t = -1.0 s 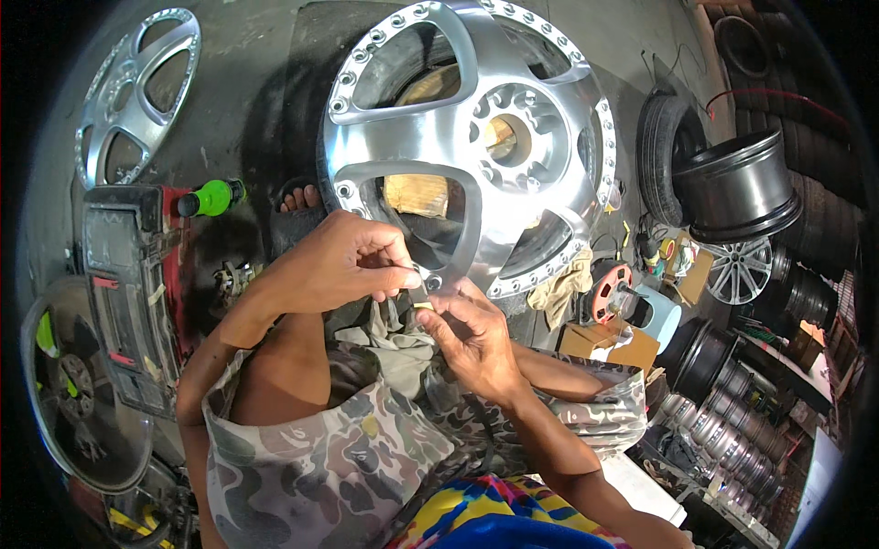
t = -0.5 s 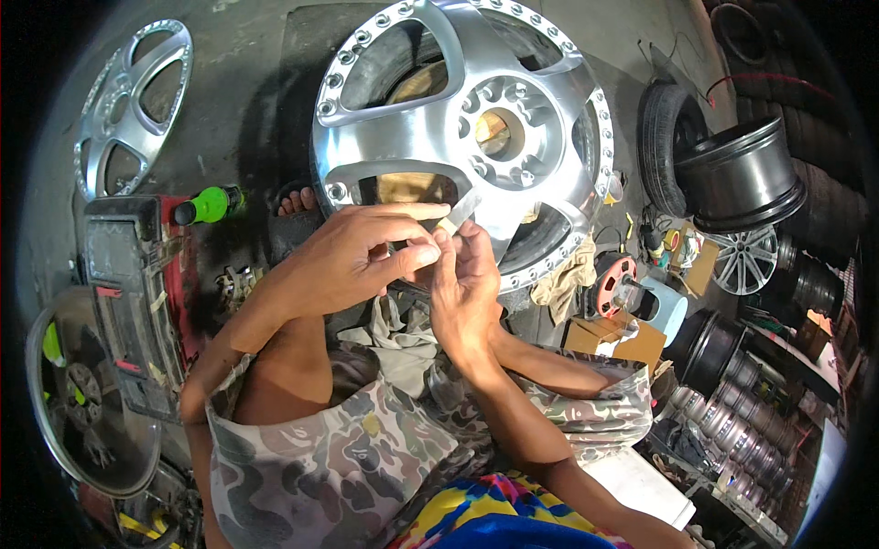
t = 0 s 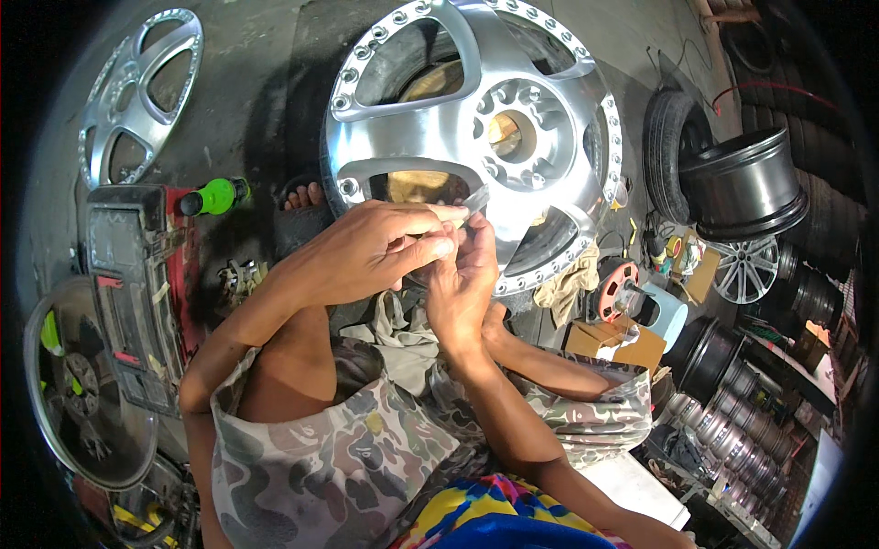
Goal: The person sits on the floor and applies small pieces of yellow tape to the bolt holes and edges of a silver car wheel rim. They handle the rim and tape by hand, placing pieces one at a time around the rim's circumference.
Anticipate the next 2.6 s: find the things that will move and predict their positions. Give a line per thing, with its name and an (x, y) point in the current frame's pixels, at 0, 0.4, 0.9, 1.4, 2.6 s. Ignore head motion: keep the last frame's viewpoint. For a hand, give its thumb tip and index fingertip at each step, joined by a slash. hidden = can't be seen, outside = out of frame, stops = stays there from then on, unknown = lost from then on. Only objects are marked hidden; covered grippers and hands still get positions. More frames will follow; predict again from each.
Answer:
small metal blade with yellow tape: (472, 205) (460, 186) (445, 179) (437, 176) (399, 174)
left hand: (435, 244)/(450, 232) (427, 239)/(432, 228) (425, 249)/(412, 243) (415, 251)/(404, 245) (390, 252)/(376, 250)
right hand: (444, 226)/(454, 210) (438, 212)/(441, 198) (430, 210)/(430, 195) (432, 210)/(432, 189) (413, 209)/(412, 180)

